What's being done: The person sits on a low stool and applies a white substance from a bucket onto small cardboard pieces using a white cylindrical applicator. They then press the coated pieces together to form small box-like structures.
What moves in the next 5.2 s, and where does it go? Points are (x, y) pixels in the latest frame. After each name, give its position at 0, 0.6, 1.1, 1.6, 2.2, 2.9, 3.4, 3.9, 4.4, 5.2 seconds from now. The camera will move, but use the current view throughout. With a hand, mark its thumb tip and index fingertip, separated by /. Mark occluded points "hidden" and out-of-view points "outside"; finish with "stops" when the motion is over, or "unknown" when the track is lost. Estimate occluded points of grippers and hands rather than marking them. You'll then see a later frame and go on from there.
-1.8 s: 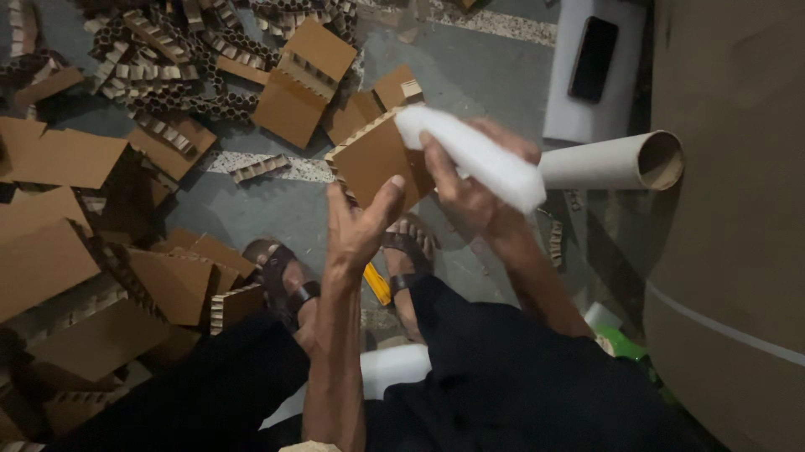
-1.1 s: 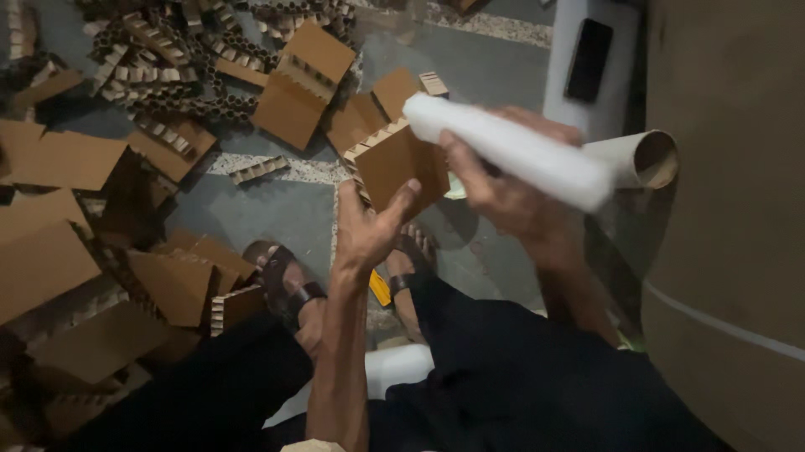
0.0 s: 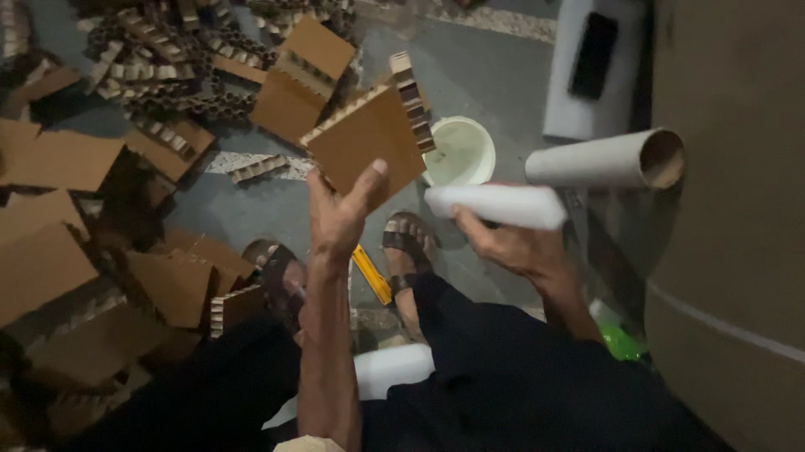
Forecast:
white foam applicator: (496, 205) (529, 190) (465, 147) (453, 146) (455, 154) (503, 147) (504, 147) (511, 152) (527, 155) (472, 137)
notched honeycomb cardboard piece: (372, 138) (456, 56) stops
notched honeycomb cardboard piece: (169, 144) (169, 144) (169, 144) (169, 144) (151, 124) (157, 158) (84, 137) (275, 133) (360, 140) (386, 169)
left hand: (378, 167)/(361, 152) (302, 135)/(276, 136) (200, 199)/(187, 211) (154, 137)/(164, 159) (161, 142)/(171, 145) (158, 185)/(159, 171) (70, 206)/(44, 192) (169, 176)/(174, 157) (318, 171)/(326, 145) (374, 207)/(384, 184)
right hand: (457, 217)/(469, 198) (495, 190)/(511, 185) (454, 157)/(458, 141) (455, 157)/(462, 142) (447, 167)/(464, 152) (488, 155)/(495, 152) (488, 154)/(494, 152) (512, 150)/(506, 154) (529, 156)/(519, 154) (435, 141)/(433, 132)

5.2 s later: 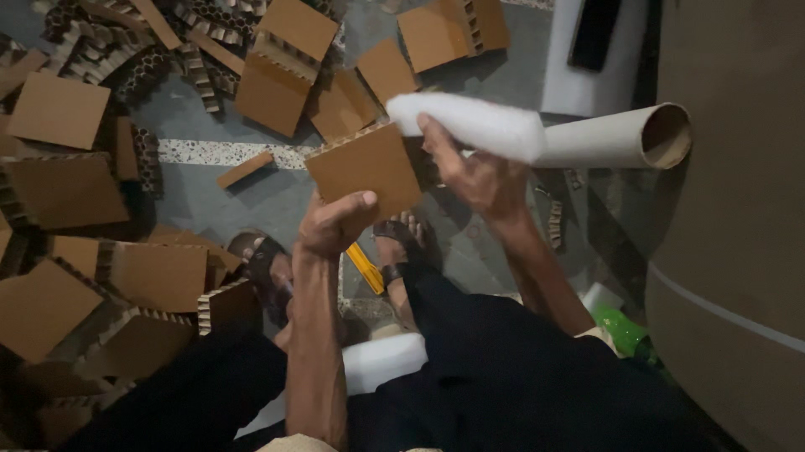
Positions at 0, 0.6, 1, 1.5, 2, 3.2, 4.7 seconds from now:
white foam applicator: (467, 126) (467, 190) (484, 96) (492, 198) (465, 196) (497, 176) (510, 158)
notched honeycomb cardboard piece: (367, 169) (353, 138) (345, 151) (355, 127) (357, 131) (369, 135) (334, 180)
left hand: (363, 200)/(373, 174) (332, 188)/(338, 144) (330, 190)/(339, 145) (320, 185)/(326, 153) (368, 165)/(367, 140) (372, 172)/(369, 143) (324, 196)/(318, 183)
right hand: (426, 131)/(423, 120) (437, 195)/(443, 179) (437, 121)/(432, 101) (447, 206)/(454, 189) (419, 188)/(423, 179) (452, 177)/(448, 165) (467, 165)/(479, 160)

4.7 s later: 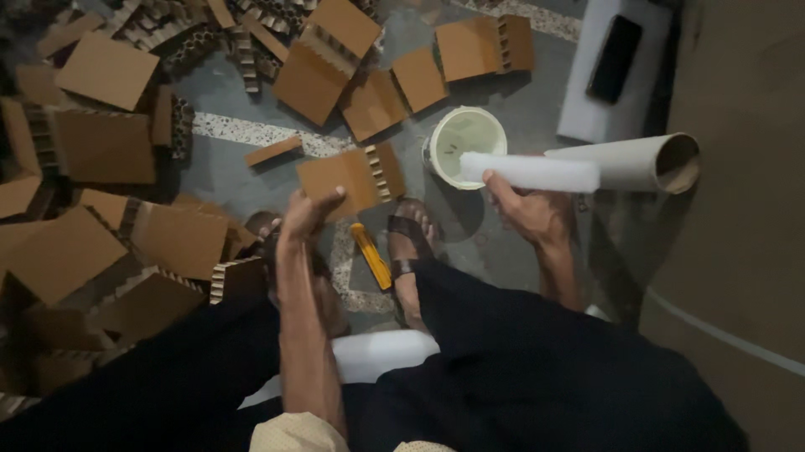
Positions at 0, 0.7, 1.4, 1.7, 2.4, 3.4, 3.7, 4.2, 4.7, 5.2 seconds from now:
white foam applicator: (530, 172) (492, 144) (465, 145) (464, 148) (496, 140) (536, 138) (529, 153) (526, 154) (503, 153) (490, 123)
small white plastic bucket: (467, 148) (467, 148) (467, 148) (467, 148) (455, 159) (484, 137) (484, 142) (501, 115) stops
notched honeycomb cardboard piece: (351, 181) (324, 176) stops
notched honeycomb cardboard piece: (107, 69) (107, 69) (107, 69) (45, 44) (210, 95) (359, 116) (381, 134) (391, 137) (399, 146) (400, 164)
left hand: (342, 194)/(335, 181) (235, 132)/(194, 137) (116, 89)/(36, 69) (123, 72)/(6, 20) (178, 118)/(183, 109) (322, 149)/(324, 130) (349, 155)/(349, 137) (367, 162)/(368, 143) (386, 177)/(391, 151) (388, 187)/(396, 164)
right hand: (488, 175)/(498, 171) (479, 155)/(489, 145) (461, 151)/(464, 137) (463, 151)/(465, 141) (485, 151)/(499, 133) (530, 145)/(528, 145) (533, 151)/(525, 153) (536, 152)/(525, 145) (466, 162)/(461, 152) (463, 122)/(454, 111)

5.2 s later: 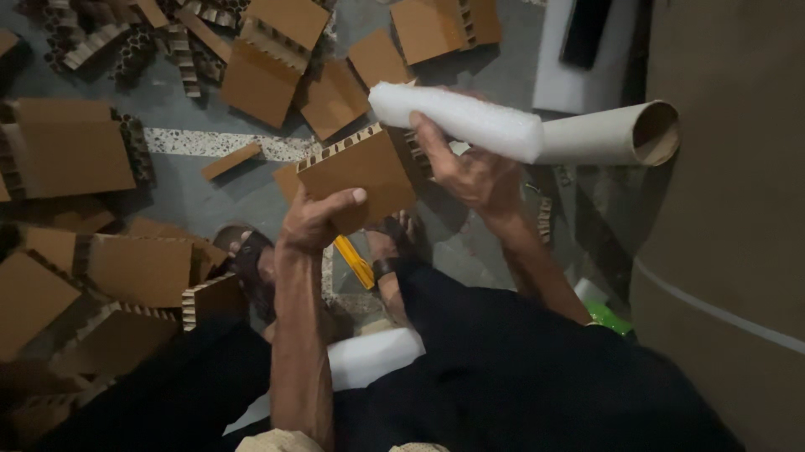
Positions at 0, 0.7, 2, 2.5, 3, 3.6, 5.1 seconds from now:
white foam applicator: (455, 121) (500, 115) (454, 181) (438, 123) (483, 172) (474, 167) (482, 169)
notched honeycomb cardboard piece: (362, 173) (345, 162) (347, 142) (362, 159) (350, 145) (340, 146) (147, 41)
left hand: (356, 194)/(364, 168) (331, 190)/(338, 160) (361, 162)/(340, 140) (371, 172)/(340, 155) (359, 165)/(332, 147) (355, 166)/(344, 151) (119, 137)/(94, 202)
right hand: (427, 121)/(416, 111) (444, 141)/(439, 124) (416, 168)/(423, 152) (393, 116)/(404, 97) (439, 170)/(442, 160) (429, 180)/(429, 160) (450, 185)/(449, 167)

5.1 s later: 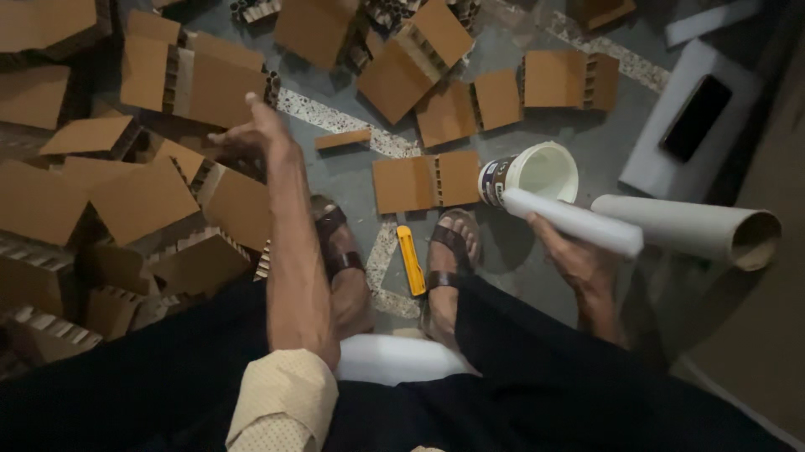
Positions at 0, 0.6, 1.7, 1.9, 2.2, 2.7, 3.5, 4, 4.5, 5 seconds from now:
white foam applicator: (572, 221) (589, 194) (541, 203) (526, 213) (550, 221) (639, 221) (652, 233) (615, 198) (595, 226) (616, 243)
small white plastic bucket: (532, 177) (540, 177) (529, 205) (522, 216) (545, 198) (568, 251) (529, 267) stops
notched honeycomb cardboard piece: (192, 82) (189, 56) (419, 76) (433, 76) (455, 91) (494, 136) (515, 168) (499, 176) (495, 171) (482, 149)
left hand: (248, 87)/(203, 135) (206, 88)/(175, 108) (324, 98)/(337, 76) (341, 100)/(354, 76) (369, 107)/(382, 80) (422, 132)/(444, 115) (475, 190)/(484, 180) (471, 209)/(482, 193) (463, 205)/(473, 187) (443, 179)/(455, 146)
right hand: (533, 226)/(540, 210) (567, 196)/(581, 196) (542, 217)/(557, 205) (535, 216)/(536, 208) (561, 231)/(555, 204) (619, 228)/(639, 208) (630, 243)/(629, 227) (574, 185)/(577, 181) (549, 217)/(554, 210) (555, 239)/(567, 228)

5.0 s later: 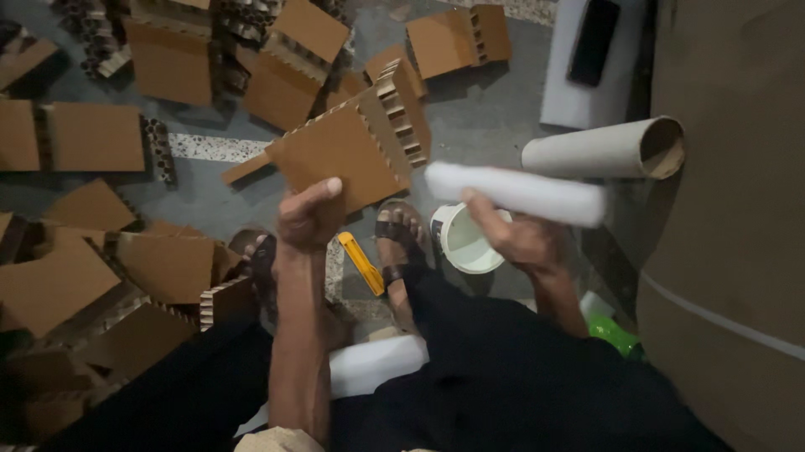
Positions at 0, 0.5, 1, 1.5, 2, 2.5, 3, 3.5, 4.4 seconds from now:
white foam applicator: (516, 193) (477, 183) (464, 151) (470, 131) (500, 159) (493, 186) (607, 222) (559, 246) (557, 200)
small white plastic bucket: (472, 237) (472, 237) (472, 237) (472, 237) (472, 237) (472, 237) (472, 237) (486, 223) (488, 170)
notched honeycomb cardboard piece: (352, 144) (360, 136) (373, 145) (379, 149) (366, 141) (373, 133) (486, 119) stops
left hand: (334, 183)/(337, 146) (368, 155)/(361, 135) (386, 163)/(360, 156) (390, 165)/(367, 162) (380, 157)/(379, 152) (382, 149)/(367, 135) (437, 173)/(423, 173) (430, 224)/(442, 209) (437, 182)/(434, 176)
right hand: (462, 206)/(466, 194) (431, 183)/(431, 176) (427, 145)/(424, 149) (434, 132)/(439, 115) (457, 156)/(451, 152) (458, 200)/(464, 181) (563, 211)/(566, 210) (556, 243)/(535, 226) (525, 201)/(547, 188)

